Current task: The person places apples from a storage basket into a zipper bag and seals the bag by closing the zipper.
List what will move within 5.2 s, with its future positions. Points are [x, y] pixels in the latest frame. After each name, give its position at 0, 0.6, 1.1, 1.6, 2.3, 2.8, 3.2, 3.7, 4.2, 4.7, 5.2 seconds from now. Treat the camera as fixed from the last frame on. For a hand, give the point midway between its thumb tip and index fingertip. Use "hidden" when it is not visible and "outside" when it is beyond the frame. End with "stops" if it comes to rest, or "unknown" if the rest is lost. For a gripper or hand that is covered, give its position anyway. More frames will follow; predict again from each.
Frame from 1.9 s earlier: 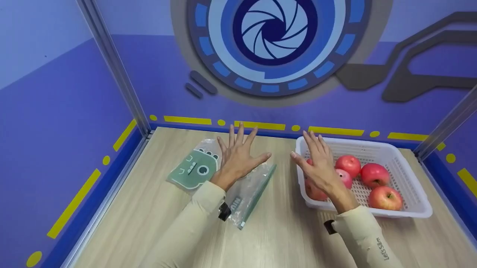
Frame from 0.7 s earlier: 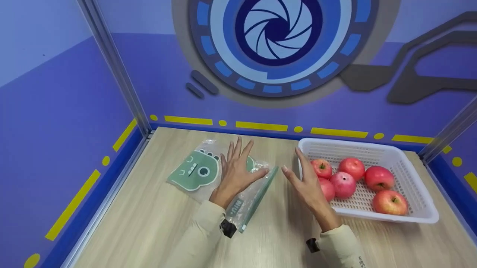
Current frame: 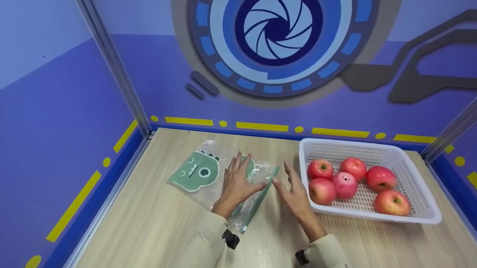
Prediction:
clear zipper bag with green dinosaur print: [220, 182] [220, 182] [223, 181] [225, 181] [231, 174] [236, 167] [241, 161] [244, 157] [246, 159] [244, 159] [240, 165]
left hand: [261, 171] [263, 184] [260, 193] [258, 190] [259, 181] [248, 171] [239, 168] [229, 165] [225, 167] [225, 169] [236, 171]
right hand: [282, 173] [278, 181] [276, 183] [274, 186] [272, 179] [279, 172] [284, 169] [289, 168] stops

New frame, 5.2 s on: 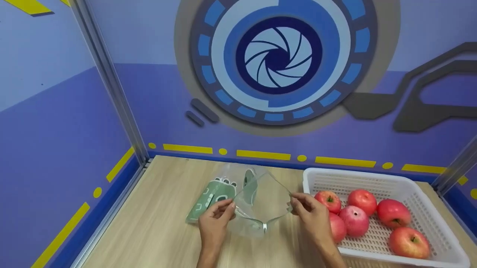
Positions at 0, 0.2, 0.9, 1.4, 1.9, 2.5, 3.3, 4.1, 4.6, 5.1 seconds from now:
clear zipper bag with green dinosaur print: [240, 199] [240, 200] [237, 204] [233, 203] [231, 203] stops
small red apple: [328, 202] [328, 202] [328, 202] [328, 202] [328, 202] [328, 202] [325, 203] [327, 198] [325, 187] [294, 190]
left hand: [235, 204] [238, 203] [243, 205] stops
right hand: [294, 200] [293, 199] [292, 202] [318, 200] [334, 194] [332, 196] [327, 202] [331, 195] [332, 186] [303, 192]

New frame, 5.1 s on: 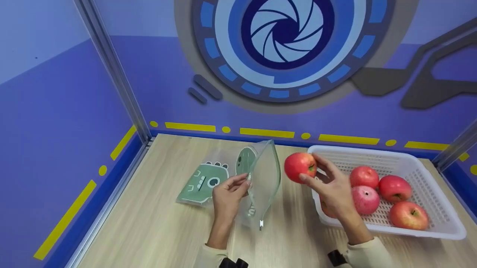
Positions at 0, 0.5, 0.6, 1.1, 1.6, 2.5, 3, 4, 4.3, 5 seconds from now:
clear zipper bag with green dinosaur print: [234, 180] [234, 181] [234, 181] [233, 186] [236, 188] [233, 185] [244, 175] [253, 164] [256, 172] [258, 178]
small red apple: [300, 167] [277, 176] [275, 178] [268, 186] [261, 192] [225, 192] [245, 187] [230, 180] hidden hidden
left hand: [251, 181] [252, 181] [252, 180] [253, 180] [246, 178] [226, 171] [220, 169] [235, 151] [245, 167] [263, 174]
right hand: [309, 168] [282, 177] [280, 179] [270, 187] [272, 188] [283, 180] [294, 149] [306, 150] [309, 165] [321, 170]

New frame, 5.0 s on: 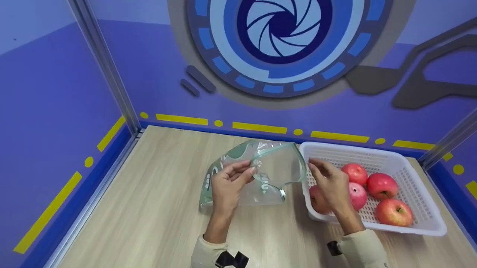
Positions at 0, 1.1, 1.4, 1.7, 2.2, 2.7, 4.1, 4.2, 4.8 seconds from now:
red apple with yellowish patch: [320, 199] [320, 199] [320, 199] [324, 199] [323, 199] [323, 192] [333, 177] [332, 176] [316, 166]
right hand: [312, 167] [321, 188] [320, 191] [319, 192] [319, 193] [322, 187] [337, 177] [337, 176] [323, 168]

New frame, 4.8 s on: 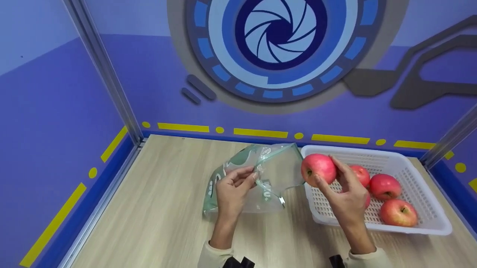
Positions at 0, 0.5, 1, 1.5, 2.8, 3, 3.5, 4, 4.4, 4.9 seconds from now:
clear zipper bag with green dinosaur print: [252, 179] [251, 180] [250, 180] [250, 181] [244, 184] [243, 182] [245, 179] [245, 171] [248, 171] [256, 174]
red apple with yellowish patch: [318, 170] [301, 171] [288, 174] [280, 174] [236, 201] [233, 201] [233, 200] [234, 197] [234, 198] [235, 201]
left hand: [257, 174] [255, 174] [255, 174] [255, 174] [235, 167] [235, 168] [238, 185] [224, 170] [226, 168] [245, 171]
right hand: [325, 171] [307, 173] [291, 174] [282, 175] [291, 188] [290, 183] [292, 168] [292, 151] [295, 152] [317, 162]

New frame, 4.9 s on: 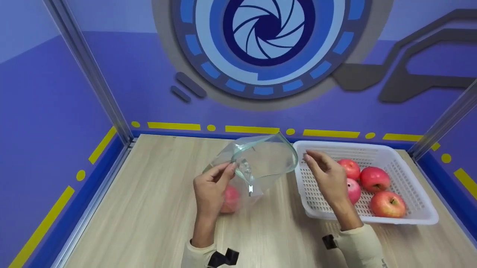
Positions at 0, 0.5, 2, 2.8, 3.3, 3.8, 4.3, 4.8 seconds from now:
pink streaked apple: [352, 191] [352, 191] [345, 196] [342, 183] [327, 168] [320, 165] [311, 163] [323, 165]
left hand: [236, 169] [242, 171] [239, 168] [242, 169] [244, 169] stops
right hand: [308, 157] [340, 173] [343, 189] [345, 177] [332, 164] [326, 161] [316, 159] [327, 157]

